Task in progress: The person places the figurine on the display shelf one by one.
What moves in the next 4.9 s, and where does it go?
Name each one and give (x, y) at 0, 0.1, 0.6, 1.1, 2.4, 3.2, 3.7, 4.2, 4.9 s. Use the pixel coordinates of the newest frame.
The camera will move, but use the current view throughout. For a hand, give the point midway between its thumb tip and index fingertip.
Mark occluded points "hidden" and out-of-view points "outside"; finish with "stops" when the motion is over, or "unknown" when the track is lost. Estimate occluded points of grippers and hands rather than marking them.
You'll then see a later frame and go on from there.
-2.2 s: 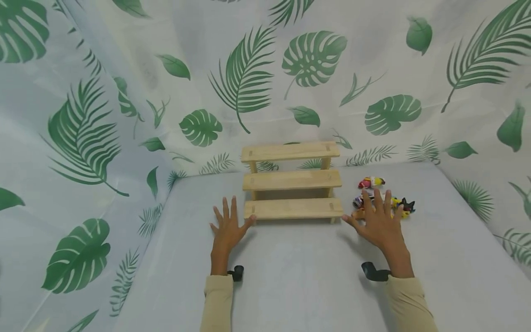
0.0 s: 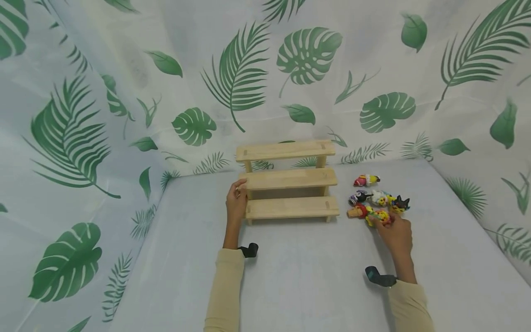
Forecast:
yellow figurine with pink hat and green outfit: (378, 219) (379, 219) (380, 218) (380, 217) (382, 210) (352, 199) (305, 202) (281, 202) (275, 182)
right hand: (391, 216) (390, 217) (388, 217) (388, 216) (388, 208) (358, 196) (313, 199) (288, 203) (282, 183)

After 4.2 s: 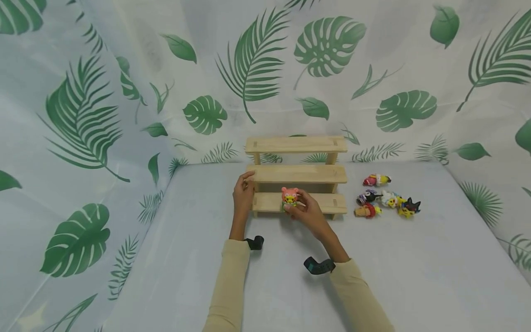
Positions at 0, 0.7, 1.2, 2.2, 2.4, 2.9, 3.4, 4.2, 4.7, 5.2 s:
yellow figurine with pink hat and green outfit: (290, 197) (285, 177) (282, 163) (275, 145) (275, 143) (272, 138) (268, 137) stops
right hand: (296, 198) (291, 178) (289, 163) (282, 146) (282, 145) (279, 141) stops

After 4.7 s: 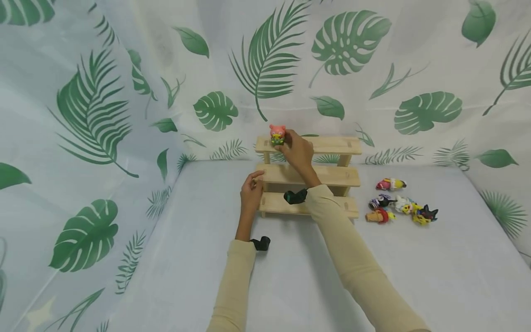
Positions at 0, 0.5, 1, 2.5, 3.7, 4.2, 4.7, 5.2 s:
right hand: (288, 139) (288, 139) (288, 139) (293, 141) (353, 186) (403, 204) (399, 212) (395, 214)

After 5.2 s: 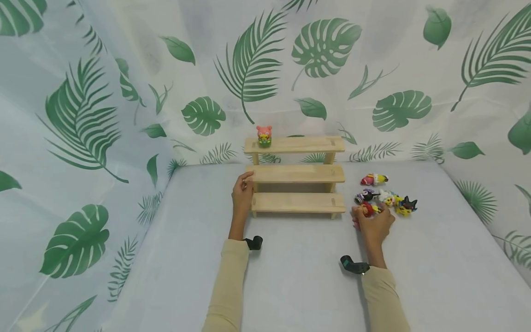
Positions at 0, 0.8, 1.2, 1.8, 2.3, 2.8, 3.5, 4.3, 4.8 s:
red and yellow figurine with tan cone base: (368, 209) (368, 209) (368, 209) (373, 209) (372, 208) (373, 204) (368, 202) (365, 192) (357, 174)
right hand: (378, 207) (377, 205) (376, 205) (380, 204) (380, 204) (379, 200) (373, 200) (372, 193) (365, 172)

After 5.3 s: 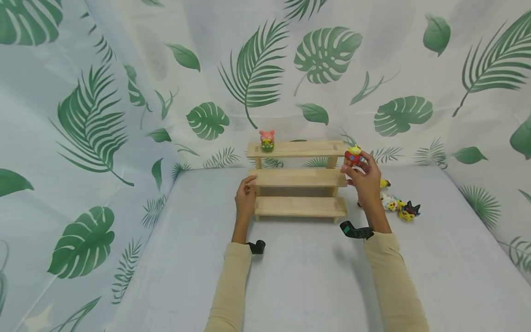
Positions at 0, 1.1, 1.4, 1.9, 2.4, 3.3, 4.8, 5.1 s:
red and yellow figurine with tan cone base: (353, 158) (324, 140) (322, 138) (320, 138) stops
right hand: (358, 158) (331, 141) (329, 140) (328, 138) (328, 138) (325, 141) stops

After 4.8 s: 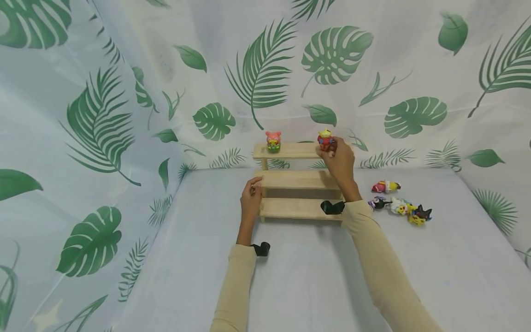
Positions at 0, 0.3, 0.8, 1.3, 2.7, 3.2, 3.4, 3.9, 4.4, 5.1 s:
yellow figurine with black pointed hat: (419, 216) (419, 216) (419, 216) (419, 216) (420, 215) (421, 217) (422, 217) (434, 223) (426, 219) (389, 190)
right hand: (334, 144) (335, 145) (340, 152) (354, 185) (430, 213) (428, 214) (429, 214) (445, 217) (437, 211) (395, 191)

